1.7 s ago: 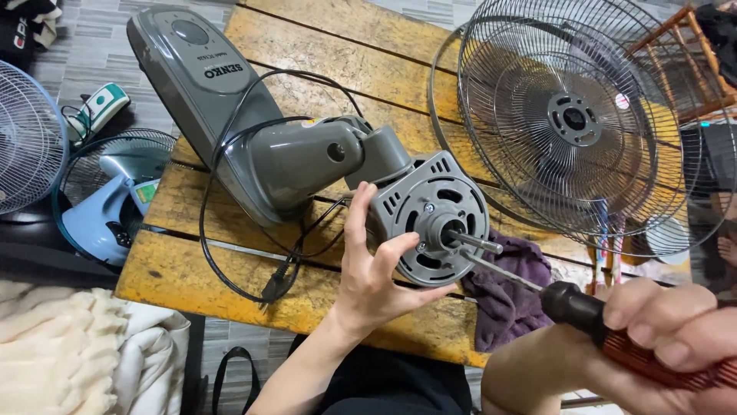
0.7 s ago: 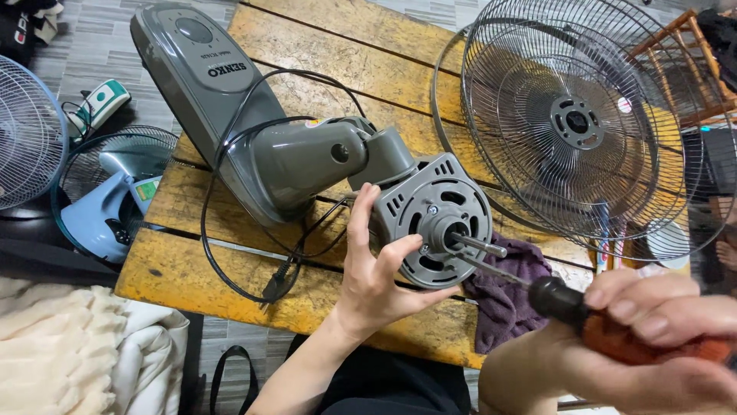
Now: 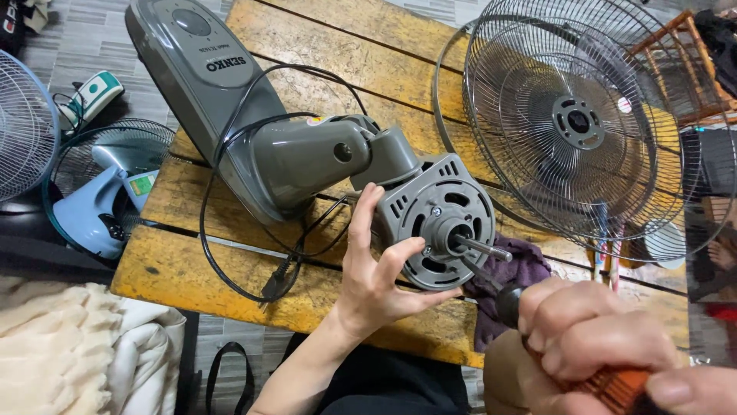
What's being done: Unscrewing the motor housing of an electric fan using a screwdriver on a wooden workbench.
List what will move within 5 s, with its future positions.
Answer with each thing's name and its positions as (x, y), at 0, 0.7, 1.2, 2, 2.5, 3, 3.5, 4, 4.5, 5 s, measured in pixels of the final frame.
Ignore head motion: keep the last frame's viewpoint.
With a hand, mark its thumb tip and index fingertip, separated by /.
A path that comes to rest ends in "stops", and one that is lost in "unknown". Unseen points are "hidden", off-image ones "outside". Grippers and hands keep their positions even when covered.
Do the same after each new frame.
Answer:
screwdriver with orange and black handle: (514, 305) (515, 322) (534, 310) (541, 307) (564, 315) (546, 311) (550, 310) (573, 290) (592, 295) (569, 302)
right hand: (582, 407)/(588, 367) outside outside outside/(667, 386) outside/(708, 372) outside/(675, 409) outside/(668, 405) outside/(693, 306) outside outside/(688, 345)

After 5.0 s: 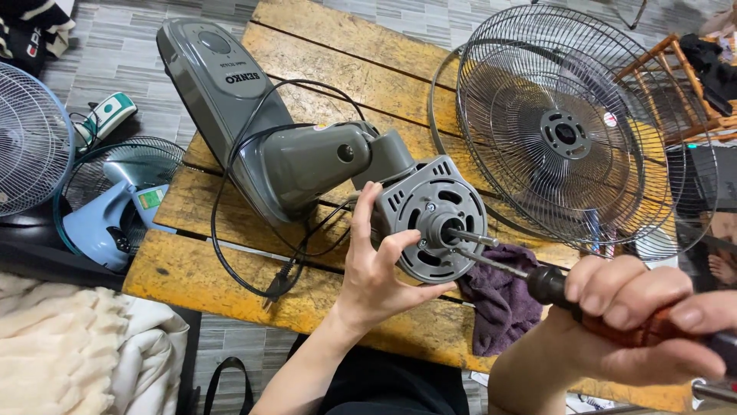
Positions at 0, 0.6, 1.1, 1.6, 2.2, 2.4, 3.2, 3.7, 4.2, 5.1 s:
screwdriver with orange and black handle: (553, 287) (518, 284) (542, 262) (532, 271) (514, 290) (531, 268) (528, 260) (529, 267) (537, 266) (513, 279)
right hand: (711, 378)/(658, 321) (632, 380)/(645, 318) (621, 365)/(600, 333) (671, 388)/(595, 345) (652, 363)/(605, 378) (695, 363)/(637, 313) (709, 366)/(640, 303) (701, 366)/(622, 341) (683, 355)/(646, 294) (615, 387)/(601, 355)

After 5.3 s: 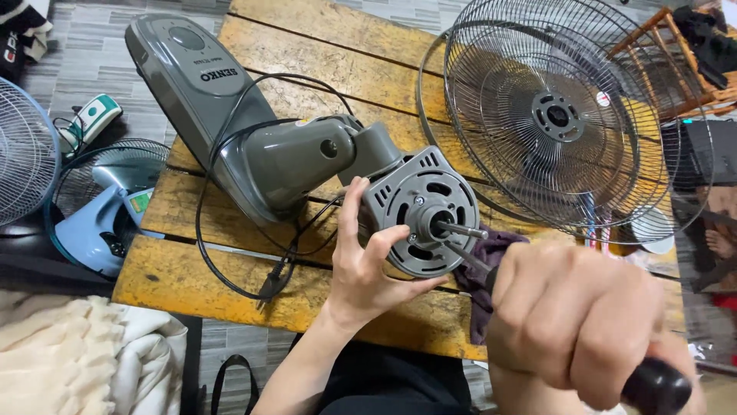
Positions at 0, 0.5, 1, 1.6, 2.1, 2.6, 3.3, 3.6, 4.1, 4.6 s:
screwdriver with orange and black handle: (493, 279) (490, 296) (512, 264) (504, 272) (500, 275) (517, 262) (522, 277) (506, 286) (504, 271) (498, 280)
right hand: (678, 383)/(596, 400) (600, 399)/(578, 392) (677, 347)/(618, 301) (685, 379)/(620, 346) (618, 389)/(585, 348) (621, 340)/(595, 282) (665, 400)/(618, 325) (632, 404)/(601, 356) (697, 336)/(626, 360) (682, 381)/(598, 380)

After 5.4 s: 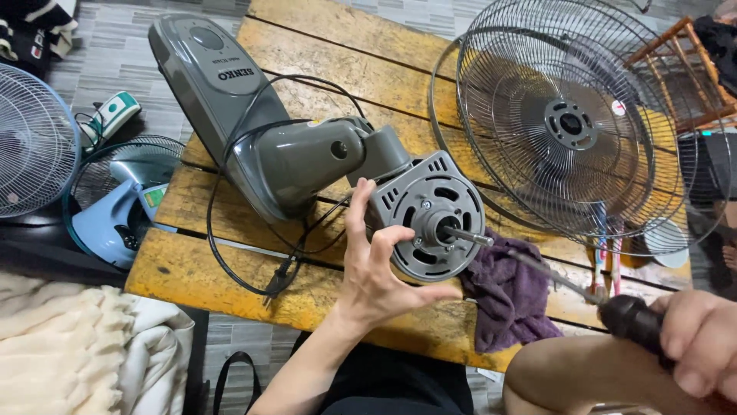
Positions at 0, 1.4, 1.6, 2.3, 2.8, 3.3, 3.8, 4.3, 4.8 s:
screwdriver with orange and black handle: (633, 322) (527, 299) (524, 295) (554, 285) (554, 277) (612, 307) (484, 244) (479, 239) (607, 328)
left hand: (458, 286)/(407, 232) (457, 275)/(409, 229) (456, 276)/(408, 230) (456, 276)/(409, 230) (457, 277)/(409, 231) (458, 279)/(410, 232) (455, 272)/(413, 231) (455, 270)/(411, 230) (455, 276)/(409, 234)
right hand: outside/(711, 398) (661, 375)/(628, 381) (629, 387)/(610, 364) (583, 358)/(662, 293) (615, 327)/(669, 272) (637, 325)/(648, 346) (460, 253)/(471, 247) (462, 249)/(467, 257) outside/(704, 386)

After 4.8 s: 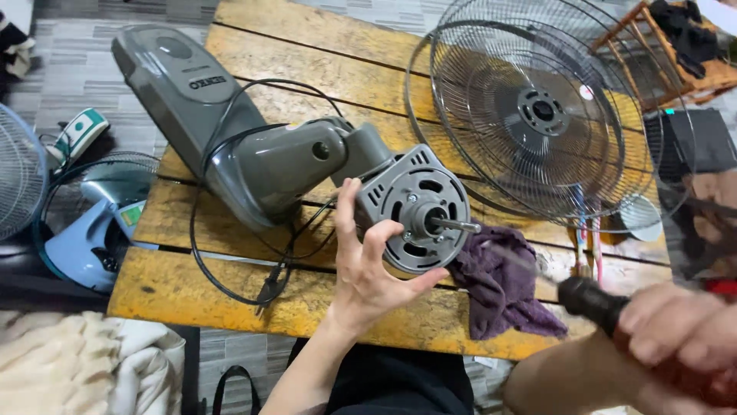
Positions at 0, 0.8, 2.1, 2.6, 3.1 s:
screwdriver with orange and black handle: (592, 303) (559, 284) (529, 282) (534, 271) (539, 275)
right hand: outside/(684, 348) (723, 369)/(682, 325) (577, 360)/(652, 318) (601, 348)/(675, 319) (687, 350)/(672, 310)

